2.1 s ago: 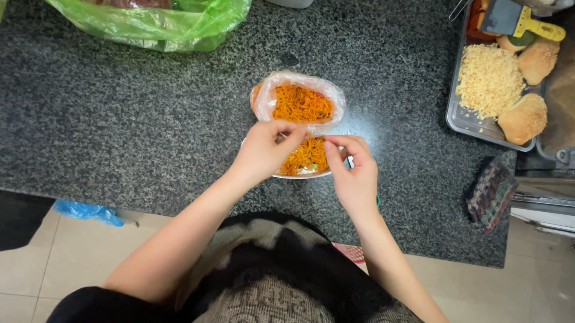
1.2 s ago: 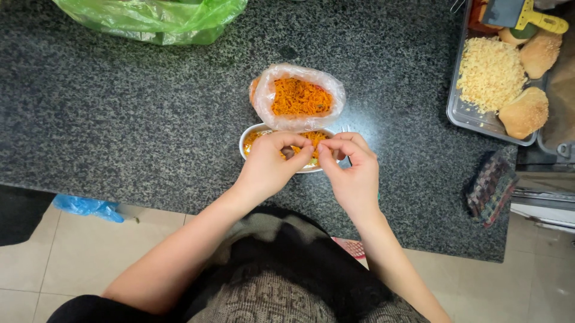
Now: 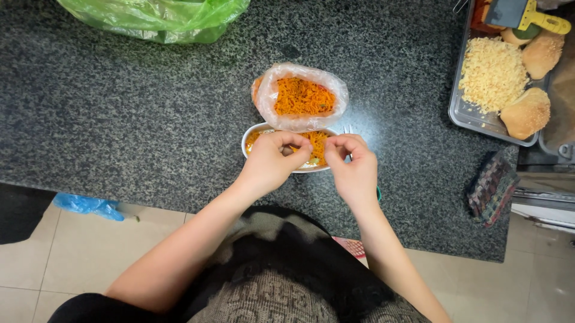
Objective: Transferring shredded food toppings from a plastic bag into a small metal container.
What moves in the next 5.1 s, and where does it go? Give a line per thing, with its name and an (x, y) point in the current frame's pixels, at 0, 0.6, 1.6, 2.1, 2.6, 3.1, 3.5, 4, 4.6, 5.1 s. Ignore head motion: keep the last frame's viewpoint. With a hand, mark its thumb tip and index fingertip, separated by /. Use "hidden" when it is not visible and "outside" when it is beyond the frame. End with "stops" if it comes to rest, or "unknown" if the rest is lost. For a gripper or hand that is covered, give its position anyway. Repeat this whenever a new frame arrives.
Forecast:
left hand: (310, 154)/(310, 148) (310, 155)/(309, 152) (309, 149)/(309, 145) (308, 149)/(308, 143) (305, 146)/(305, 142) (303, 146)/(304, 143) (300, 146)/(296, 143) (299, 130)/(303, 127) (304, 92)/(303, 98) (317, 140)/(315, 134)
right hand: (328, 146)/(326, 143) (319, 150)/(318, 146) (327, 142)/(327, 139) (315, 146)/(314, 139) (326, 145)/(327, 143) (313, 151)/(310, 142) (326, 143)/(325, 145) (327, 148)/(327, 141) (336, 153)/(333, 146) (332, 142)/(329, 135)

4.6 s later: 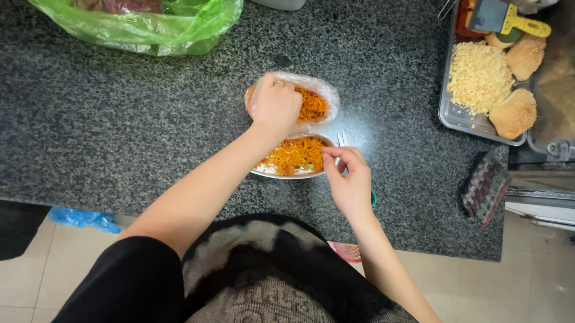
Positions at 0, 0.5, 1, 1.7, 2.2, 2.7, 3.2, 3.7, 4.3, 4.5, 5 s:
pinch of orange shredded food: hidden (314, 136) (312, 150) (300, 138) (300, 143) stops
left hand: (292, 99)/(292, 104) (307, 144)/(305, 139) (306, 156)/(304, 156) (293, 142)/(299, 137) (294, 149)/(294, 149) (301, 152)/(296, 154) (294, 149)/(292, 150) (295, 146)/(292, 149) (295, 150)/(294, 151) (294, 148)/(293, 150) (297, 151)/(298, 151)
right hand: (326, 157)/(323, 150) (321, 146)/(318, 139) (315, 152)/(314, 148) (327, 147)/(322, 145) (312, 145)/(312, 141) (306, 149)/(304, 145) (316, 146)/(318, 143) (302, 150)/(303, 142) (311, 151)/(307, 145) (309, 152)/(306, 147) (303, 152)/(301, 142)

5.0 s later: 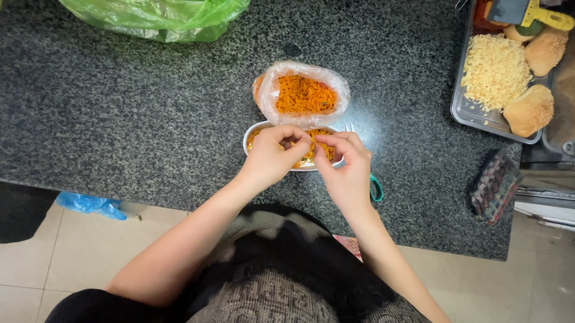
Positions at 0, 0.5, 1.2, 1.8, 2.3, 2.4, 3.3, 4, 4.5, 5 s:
pinch of orange shredded food: hidden hidden hidden hidden hidden hidden hidden (317, 98) (325, 124) (329, 138)
left hand: (308, 146)/(309, 146) (305, 145)/(305, 144) (302, 145)/(300, 146) (295, 145)/(289, 144) (301, 135)/(303, 134) (308, 125)/(311, 123) (321, 104)/(321, 99) (317, 98)/(315, 100) (318, 131)/(322, 128) (324, 146)/(322, 145)
right hand: (315, 147)/(314, 137) (325, 146)/(322, 140) (321, 145)/(320, 140) (330, 142)/(328, 143) (329, 142)/(326, 144) (331, 148)/(328, 140) (333, 151)/(330, 143) (332, 153)/(330, 145) (336, 136)/(333, 131) (333, 138)/(329, 137)

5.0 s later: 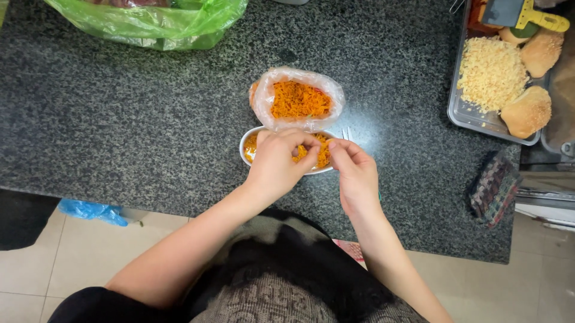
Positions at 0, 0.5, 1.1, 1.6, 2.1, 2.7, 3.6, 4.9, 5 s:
pinch of orange shredded food: (324, 143) (319, 143) (316, 147) (317, 139) (316, 142) (312, 146) (314, 146) (307, 148) (307, 147)
left hand: (319, 151)/(318, 150) (313, 150)/(313, 148) (313, 151)/(312, 150) (312, 147)/(312, 144) (311, 148)/(309, 143) (309, 149)/(308, 148) (309, 150)/(307, 148) (305, 157)/(299, 156) (307, 159)/(301, 157)
right hand: (329, 143)/(325, 142) (321, 149)/(320, 147) (318, 151)/(317, 149) (329, 145)/(325, 142) (322, 146)/(320, 143) (316, 150)/(313, 148) (316, 150)/(314, 151) (311, 155)/(309, 152) (311, 152)/(309, 150)

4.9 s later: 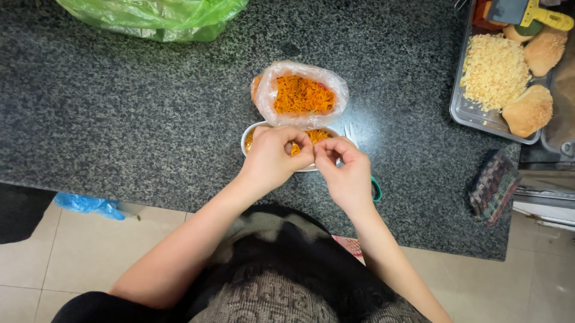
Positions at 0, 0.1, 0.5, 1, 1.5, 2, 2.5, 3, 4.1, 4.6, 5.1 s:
pinch of orange shredded food: hidden hidden hidden hidden (331, 102) (330, 103) (310, 131) (306, 141) (299, 156) (298, 147) (299, 156)
left hand: (311, 154)/(305, 153) (313, 156)/(307, 154) (293, 144)/(291, 142) (283, 141)/(288, 140) (280, 154)/(281, 151) (275, 158)/(282, 154) (308, 134)/(306, 124) (304, 139)/(304, 136) (300, 148)/(302, 156) (293, 145)/(290, 144) (301, 145)/(300, 159)
right hand: (317, 152)/(315, 150) (317, 149)/(315, 147) (326, 144)/(323, 139) (333, 132)/(332, 133) (332, 109)/(334, 101) (332, 107)/(337, 107) (316, 140)/(317, 134) (332, 147)/(334, 144) (317, 148)/(318, 144) (308, 154)/(312, 145) (314, 150)/(313, 148)

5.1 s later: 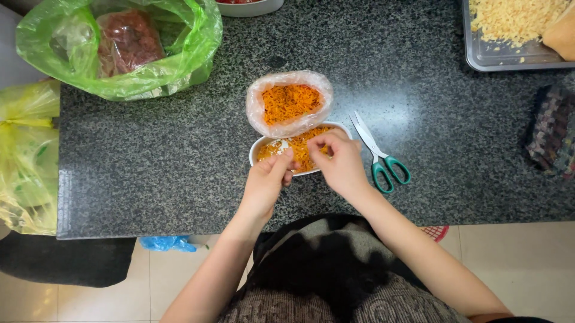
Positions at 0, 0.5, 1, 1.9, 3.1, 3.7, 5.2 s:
pinch of orange shredded food: (296, 159) (296, 153) (299, 156) (300, 151) (300, 154) (298, 152) (304, 146)
left hand: (289, 149)/(297, 161) (290, 155)/(290, 151) (294, 159)/(296, 152) (288, 154)/(293, 146) (296, 159)/(294, 150) (293, 157)/(293, 149) (280, 160)/(286, 141)
right hand: (310, 148)/(309, 147) (302, 151)/(304, 145) (305, 151)/(305, 148) (307, 150)/(307, 145) (305, 152)/(306, 148) (326, 139)/(323, 138) (312, 149)/(310, 143)

